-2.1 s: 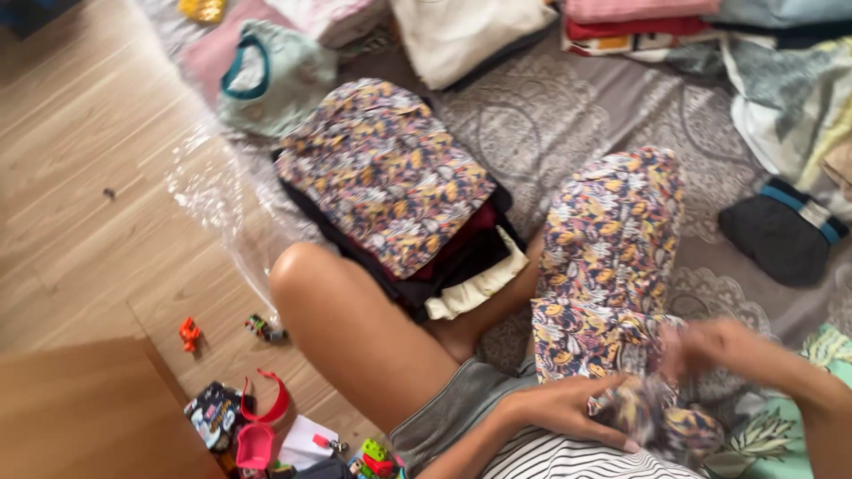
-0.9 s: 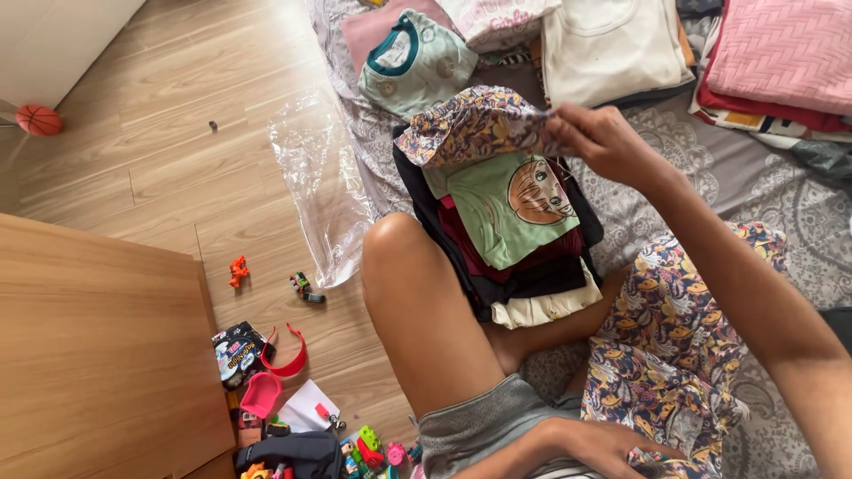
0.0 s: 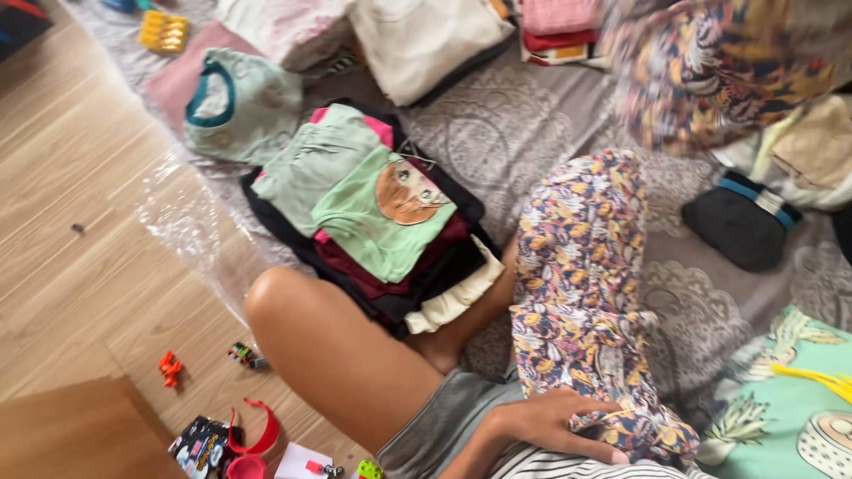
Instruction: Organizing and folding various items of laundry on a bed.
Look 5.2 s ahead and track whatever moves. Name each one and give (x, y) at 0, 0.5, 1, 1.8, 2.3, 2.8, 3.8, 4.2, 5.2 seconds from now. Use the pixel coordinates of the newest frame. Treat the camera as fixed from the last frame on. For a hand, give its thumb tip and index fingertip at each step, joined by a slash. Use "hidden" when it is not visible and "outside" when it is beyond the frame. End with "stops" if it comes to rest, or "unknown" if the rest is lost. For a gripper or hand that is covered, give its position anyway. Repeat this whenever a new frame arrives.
floral blouse with yellow ties: (586, 306) (598, 359) (642, 319) (607, 258) (632, 244) (721, 45) outside outside outside
floral shorts: (518, 152) (596, 242) (594, 232) hidden hidden hidden hidden hidden hidden
left hand: (609, 461)/(617, 412) (613, 449)/(631, 424) (701, 356)/(730, 319) (544, 206)/(529, 196) (568, 223)/(542, 184) (569, 110)/(564, 59) outside (509, 29)/(504, 41) (416, 259)/(419, 244)

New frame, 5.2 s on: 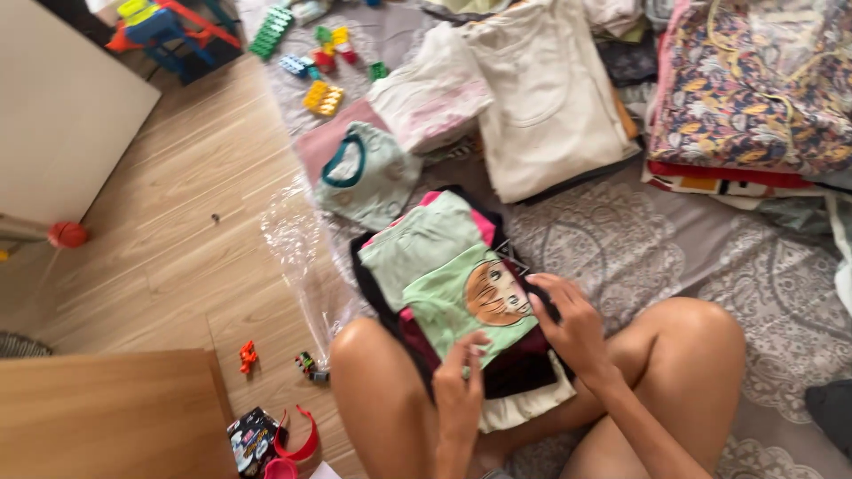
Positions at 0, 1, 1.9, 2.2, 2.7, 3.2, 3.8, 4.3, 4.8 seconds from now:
green shirt with girl's face: (473, 303) (486, 203) (426, 83) (435, 84) stops
plain mint shorts: (419, 242) (419, 242) (419, 242) (405, 247) (407, 234) (466, 200) (720, 39) (664, 19) outside
bright pink cat shirt: (479, 226) (479, 226) (479, 226) (479, 226) (479, 226) (479, 226) (479, 226) (479, 226) (431, 235)
left hand: (478, 349)/(485, 334) (413, 336)/(412, 318) (414, 323)/(414, 306) (416, 320)/(415, 302) (426, 323)/(427, 309) (437, 331)/(433, 310) (441, 270)/(416, 246) (448, 270)/(424, 245) (449, 277)/(427, 251)
right hand: (533, 296)/(537, 272) (515, 180)/(516, 163) (445, 132)/(450, 133) (409, 245)/(413, 184) (424, 256)/(413, 234) (505, 171)/(494, 172) (721, 20)/(756, 5) (508, 63)/(513, 41) (401, 228)/(407, 208)

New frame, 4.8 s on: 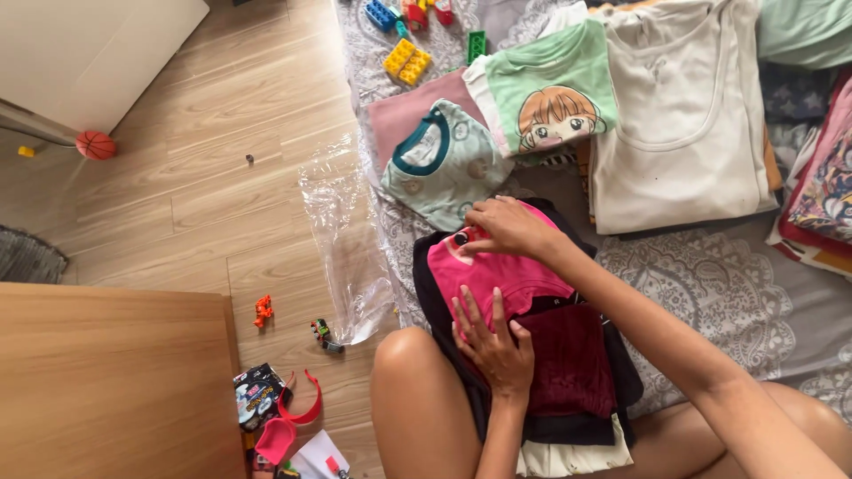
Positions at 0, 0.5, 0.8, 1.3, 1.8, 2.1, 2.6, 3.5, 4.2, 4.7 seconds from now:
bright pink cat shirt: (499, 269) (462, 280) (470, 132) (528, 92) (533, 101) stops
maroon shorts: (559, 362) (559, 362) (559, 362) (559, 362) (559, 362) (532, 360) (554, 381) hidden (794, 31) (794, 31)
black T-shirt with triangle logo: (592, 306) (592, 306) (592, 306) (592, 306) (592, 306) (592, 306) (592, 306) (592, 306) (592, 306) (500, 354)
left hand: (511, 321)/(492, 289) (507, 322)/(480, 298) (504, 327)/(480, 299) (503, 327)/(485, 298) (502, 326)/(486, 298) (496, 320)/(483, 295) (477, 302)/(468, 284) (501, 321)/(477, 290) (502, 327)/(478, 296) (547, 443)/(537, 387)
right hand: (464, 252)/(474, 228) (485, 224)/(487, 208) (531, 71)/(531, 60) (521, 132)/(530, 121) (549, 218)/(564, 194) (524, 352)/(527, 313) (557, 365)/(561, 345) outside (569, 377)/(610, 349) (595, 379)/(617, 376)

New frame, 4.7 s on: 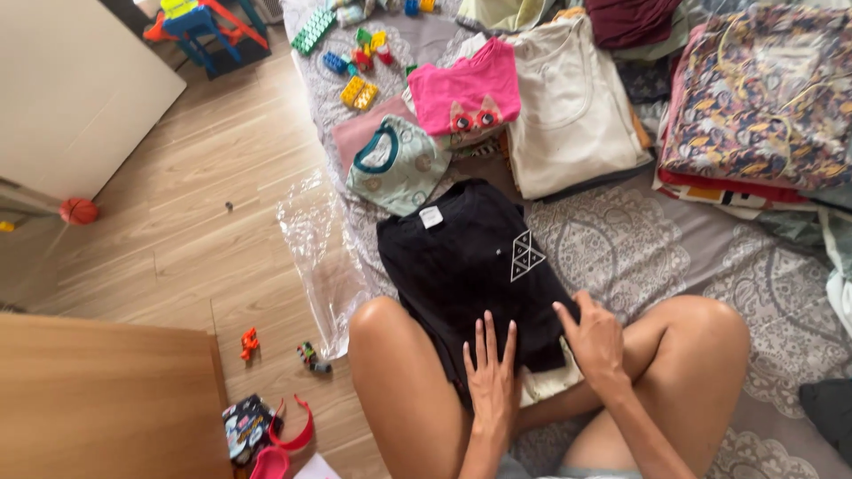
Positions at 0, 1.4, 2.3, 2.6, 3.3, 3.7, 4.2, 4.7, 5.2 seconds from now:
black T-shirt with triangle logo: (473, 286) (648, 344) (579, 80) stops
white T-shirt with drawn faces: hidden (501, 224) (501, 224) (501, 224) (635, 288) (712, 319) (817, 65) (735, 124) (735, 124)
left hand: (526, 368)/(510, 319) (531, 249)/(537, 231) (546, 217)/(549, 202) (529, 303)/(512, 265) (508, 349)/(546, 307) (626, 224)/(647, 202) (717, 101)/(739, 95) (538, 321)/(547, 292) (482, 360)/(476, 310)
right hand: (557, 304)/(575, 301) (850, 241)/outside (629, 205)/(646, 180) (576, 284)/(587, 263) (713, 324)/(715, 312) outside outside (735, 318)/(755, 301) (528, 333)/(545, 277)

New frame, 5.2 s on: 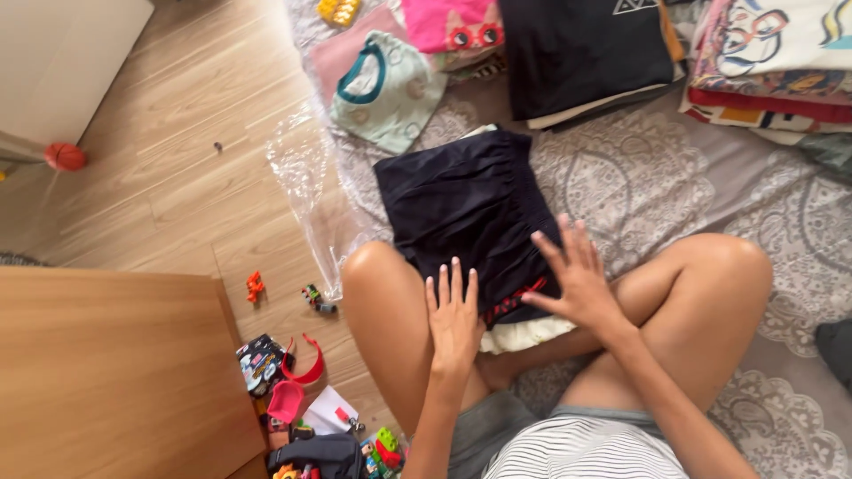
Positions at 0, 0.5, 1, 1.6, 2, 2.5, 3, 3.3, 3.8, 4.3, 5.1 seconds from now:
navy shorts with red print: (469, 220) (466, 203) (555, 277) outside (594, 13) (572, 16) stops
mint baby top with teal collar: (387, 92) (387, 92) (387, 92) (387, 92) (387, 92) (387, 92) (387, 92) (391, 98) (387, 103) (611, 251) (694, 277)
left hand: (480, 316)/(472, 267) (456, 279)/(459, 260) (443, 318)/(458, 275) outside (526, 136)/(533, 110) (458, 173)/(435, 150) (383, 135)/(354, 132) (380, 135)/(354, 142) (391, 127)/(389, 148) (572, 252)/(582, 246) (642, 226)/(626, 218)
right hand: (527, 290)/(544, 230) (499, 308)/(497, 246) (644, 272)/(628, 235) outside (642, 86)/(629, 45) (537, 221)/(549, 184) (517, 227)/(524, 194) (518, 244)/(520, 214) (515, 249)/(515, 217) (701, 245)/(635, 247) (755, 267)/(783, 258)

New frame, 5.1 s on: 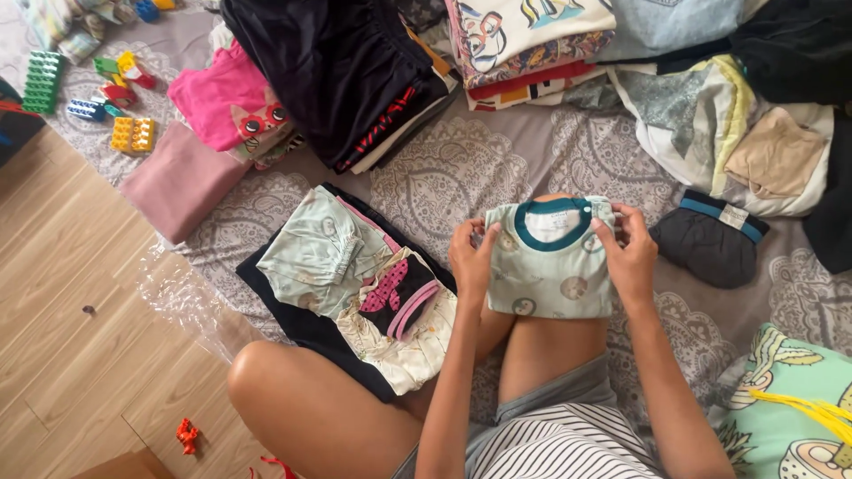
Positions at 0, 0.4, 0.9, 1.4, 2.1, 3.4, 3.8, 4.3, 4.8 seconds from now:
mint baby top with teal collar: (550, 258) (550, 254) (552, 257) (554, 270) (536, 342) (536, 342) (536, 342) (556, 394) (562, 389)
mint printed baby pants: (324, 253) (324, 253) (324, 253) (324, 253) (324, 253) (412, 158) (566, 188) (563, 281) (558, 282)
left hand: (497, 227)/(484, 224) (498, 229)/(493, 217) (511, 231)/(513, 211) (501, 282)/(502, 274) (454, 393)/(451, 376) (452, 376)/(447, 361) (473, 387)/(468, 376) (503, 389)/(497, 375) (554, 382)/(569, 378)
right hand: (595, 222)/(612, 205) (601, 219)/(617, 206) (605, 218)/(615, 196) (638, 268)/(631, 246) (454, 280)/(446, 251) (475, 139)/(454, 129) (619, 243)/(606, 233) (613, 355)/(556, 319) (626, 352)/(600, 310)

